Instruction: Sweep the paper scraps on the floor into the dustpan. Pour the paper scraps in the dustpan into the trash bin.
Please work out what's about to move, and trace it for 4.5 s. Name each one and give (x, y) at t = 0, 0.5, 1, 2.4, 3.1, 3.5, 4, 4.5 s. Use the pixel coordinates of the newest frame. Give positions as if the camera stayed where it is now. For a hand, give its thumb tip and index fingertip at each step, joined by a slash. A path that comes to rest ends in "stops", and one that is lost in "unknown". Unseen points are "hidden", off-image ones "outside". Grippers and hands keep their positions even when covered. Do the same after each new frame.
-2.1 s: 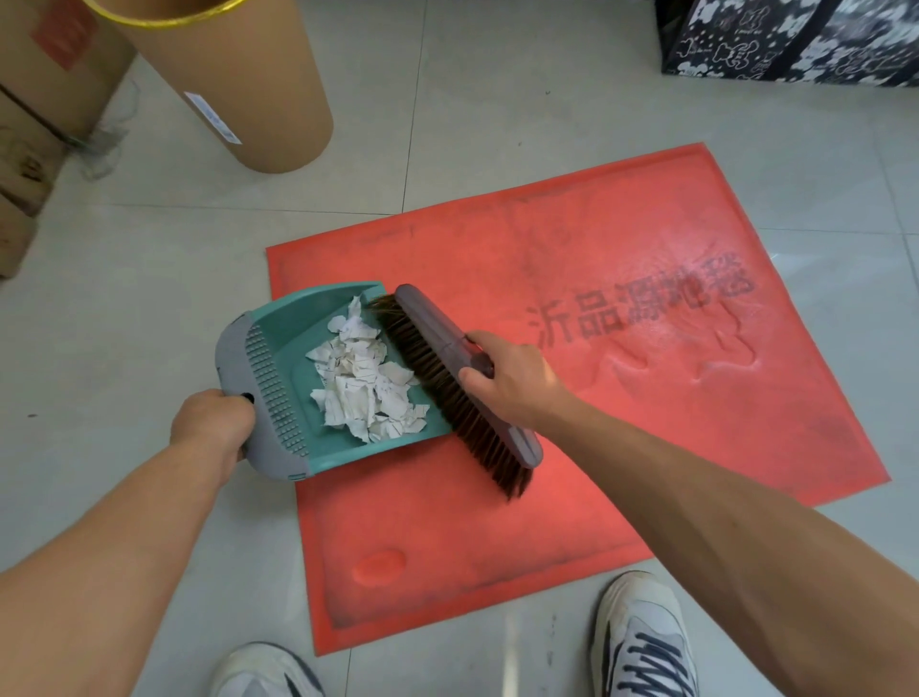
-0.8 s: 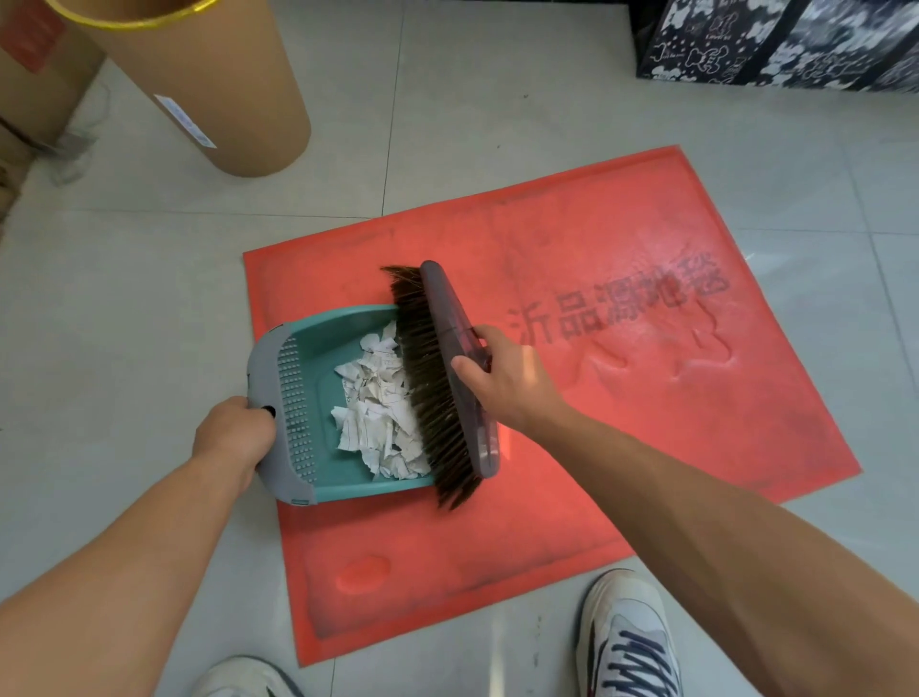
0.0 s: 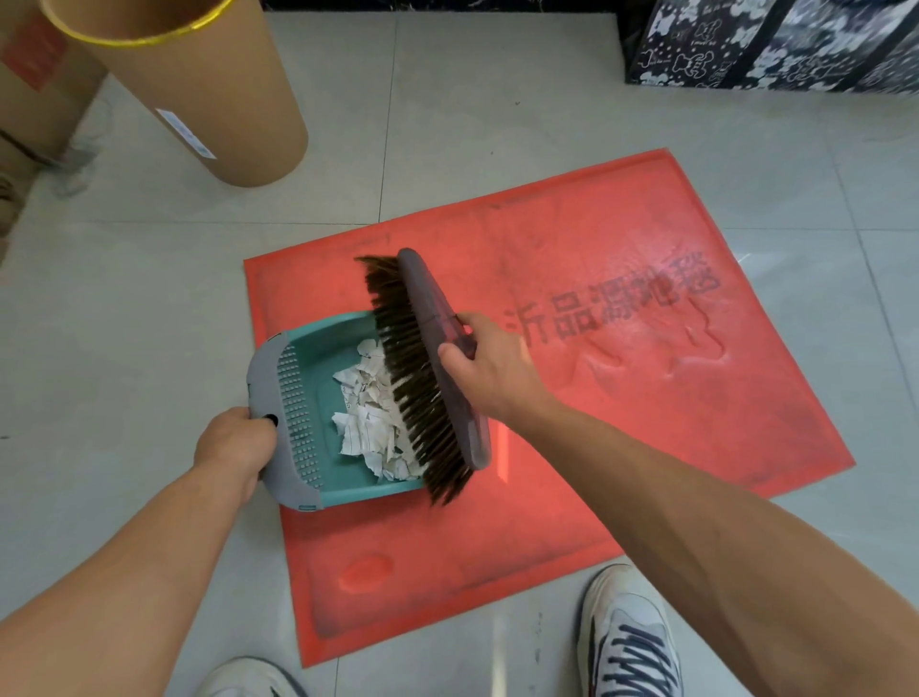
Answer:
green dustpan with gray rim: (342, 414) (335, 407) (133, 344) outside outside outside outside outside
gray broom head with brown bristles: (427, 374) (516, 298) (431, 125) outside outside outside outside hidden
pile of white paper scraps: (376, 415) (365, 401) (153, 309) outside outside outside hidden hidden
left hand: (266, 424)/(276, 420) (244, 447)/(256, 436) outside outside outside outside outside outside
right hand: (447, 342)/(451, 321) (534, 294)/(547, 262) (488, 118)/(487, 56) outside outside outside outside unknown

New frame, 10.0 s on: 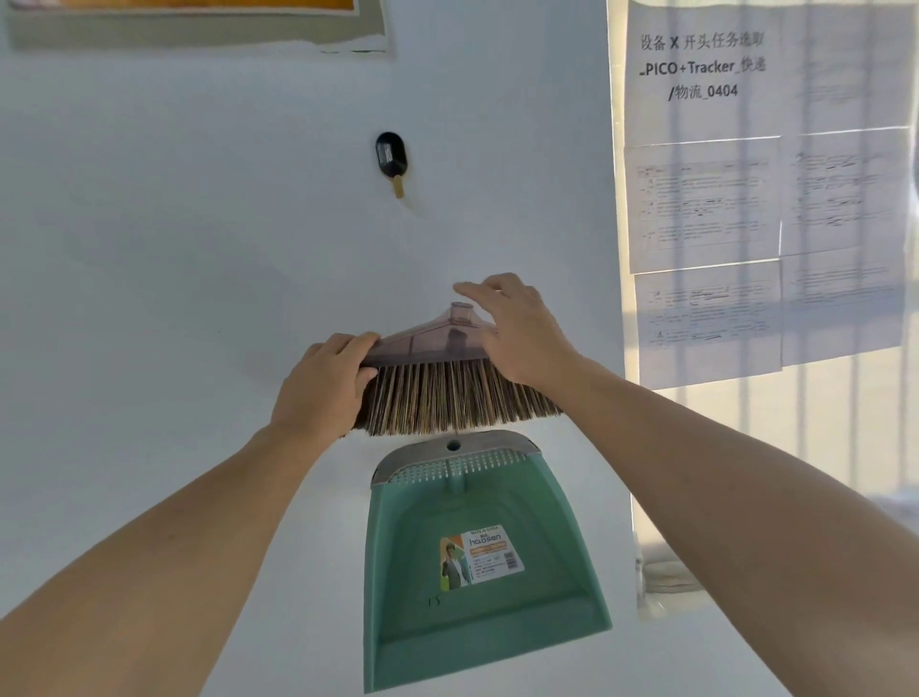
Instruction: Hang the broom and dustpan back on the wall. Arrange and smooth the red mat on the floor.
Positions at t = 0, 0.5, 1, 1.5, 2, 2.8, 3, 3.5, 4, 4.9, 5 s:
gray broom head with brown bristles: (448, 377) (445, 390) (445, 393) (445, 393) (443, 404) (443, 404) (443, 404) hidden hidden hidden hidden
left hand: (367, 366)/(372, 334) (376, 386)/(374, 364) (383, 397)/(374, 361) (388, 400)/(371, 358) (356, 412)/(333, 358) outside/(265, 651) outside unknown
right hand: (491, 325)/(459, 284) (522, 386)/(497, 344) (522, 400)/(502, 345) (502, 386)/(496, 342) (470, 407)/(476, 362) outside/(553, 623) outside unknown

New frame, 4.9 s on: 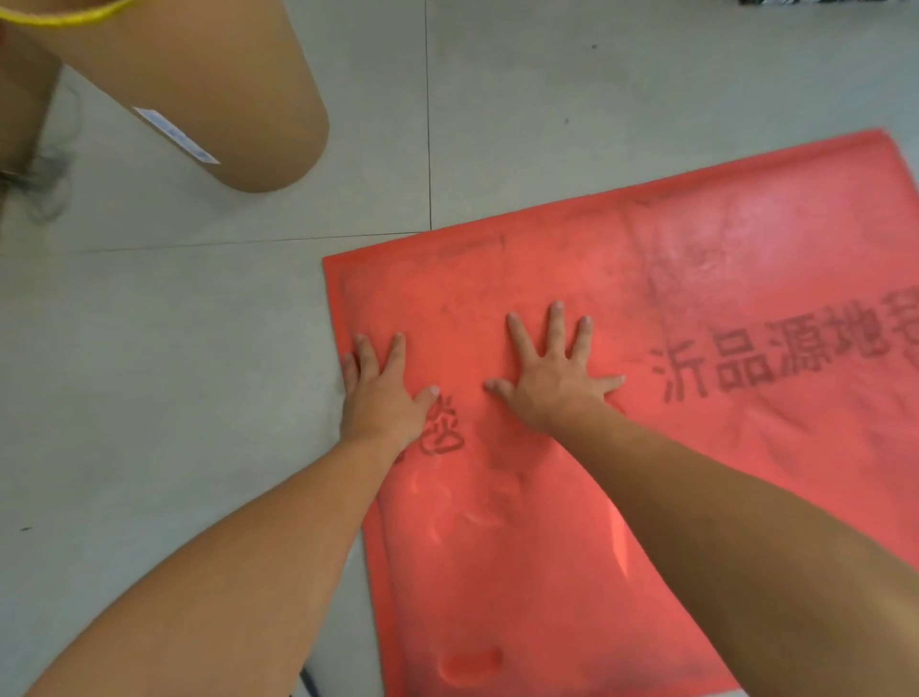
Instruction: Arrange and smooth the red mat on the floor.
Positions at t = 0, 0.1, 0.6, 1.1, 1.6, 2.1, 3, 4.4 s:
red floor mat: (646, 428) (676, 429) (743, 447) (739, 443) (740, 443) (741, 444) (714, 438) (709, 459)
left hand: (435, 383)/(393, 329) (460, 381)/(422, 323) (521, 389)/(498, 317) (520, 385)/(494, 315) (518, 388)/(494, 315) (514, 388)/(497, 312) (456, 290)/(449, 248) (611, 263)/(592, 201)
right hand: (484, 377)/(514, 311) (512, 380)/(542, 314) (583, 384)/(615, 318) (579, 379)/(614, 313) (579, 381)/(614, 313) (549, 340)/(568, 267) (476, 306)/(488, 232) (729, 243)/(754, 207)

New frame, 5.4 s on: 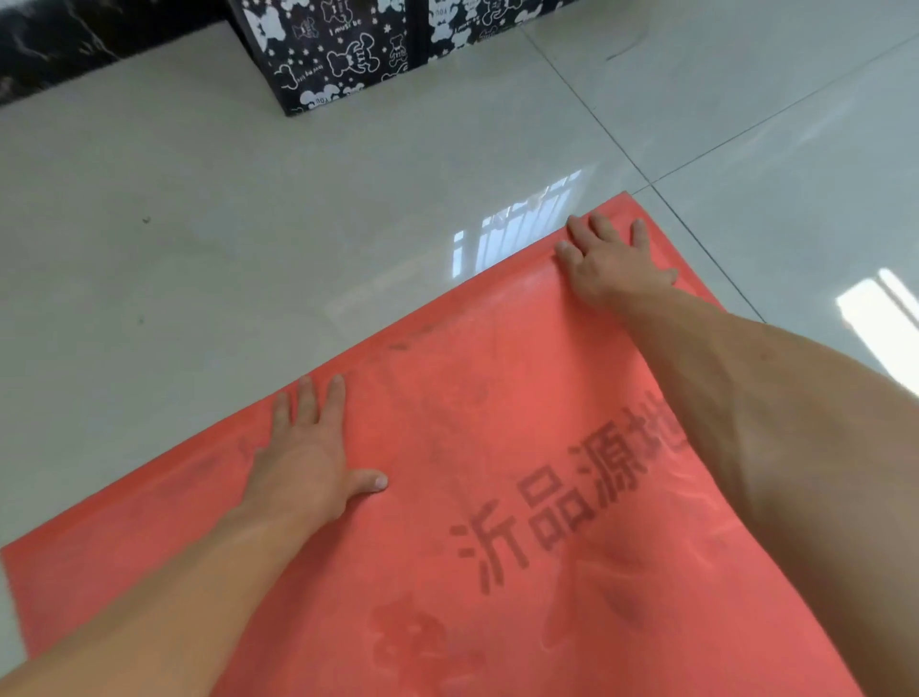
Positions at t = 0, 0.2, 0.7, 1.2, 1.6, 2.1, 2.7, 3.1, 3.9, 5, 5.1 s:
red floor mat: (467, 604) (467, 594) (469, 592) (455, 598) (457, 597) (458, 596) (450, 593) (456, 584) (464, 636) (447, 671) (450, 684)
left hand: (384, 475)/(330, 368) (385, 474)/(329, 368) (385, 474)/(330, 367) (384, 475)/(330, 368) (383, 475)/(329, 369) (379, 472)/(332, 367) (381, 469)/(324, 368) (382, 464)/(334, 370) outside/(199, 635) outside outside
right hand: (565, 240)/(573, 216) (563, 235)/(595, 207) (562, 228)/(616, 195) (644, 311)/(703, 282) (730, 397)/(782, 384) (821, 510)/(886, 504) (885, 594)/outside (849, 597)/outside outside/(375, 633) outside outside

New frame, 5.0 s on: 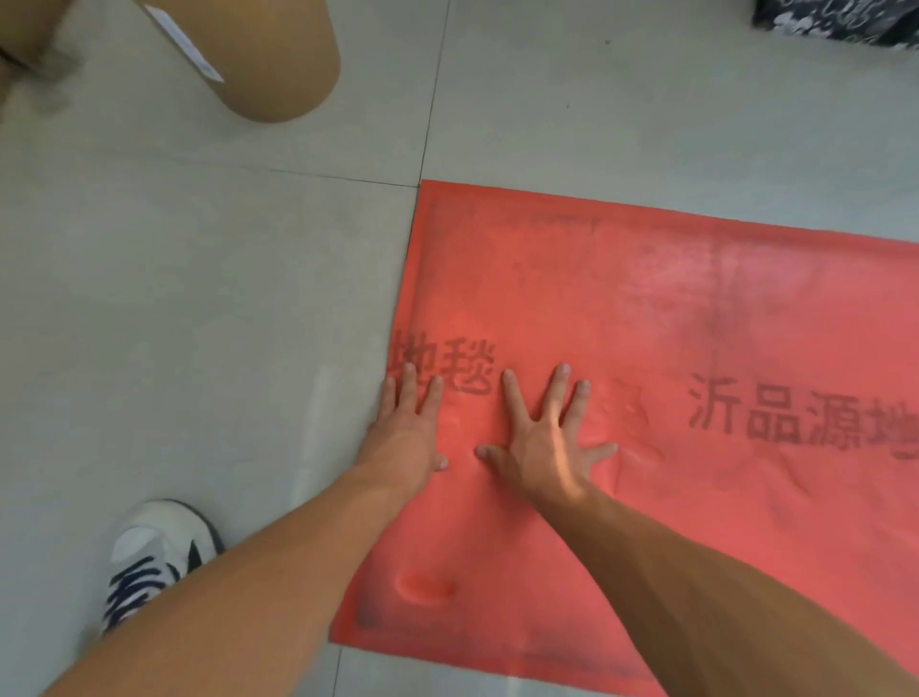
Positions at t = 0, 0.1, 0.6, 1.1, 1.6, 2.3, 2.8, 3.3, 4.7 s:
red floor mat: (668, 438) (668, 445) (676, 453) (674, 463) (666, 468) (667, 464) (674, 469) (671, 468) (716, 471)
left hand: (446, 458)/(432, 370) (445, 459)/(430, 371) (438, 478)/(423, 383) (423, 565)/(397, 456) (402, 614)/(374, 498) (366, 643)/(368, 523) (413, 628)/(426, 525) (478, 640)/(518, 531) (676, 682)/(737, 613)
right hand: (476, 448)/(511, 371) (475, 447)/(509, 371) (444, 539)/(463, 445) (433, 613)/(440, 504) (431, 632)/(438, 516) (432, 646)/(438, 515) (546, 652)/(570, 550) (613, 660)/(661, 571) (894, 669)/outside

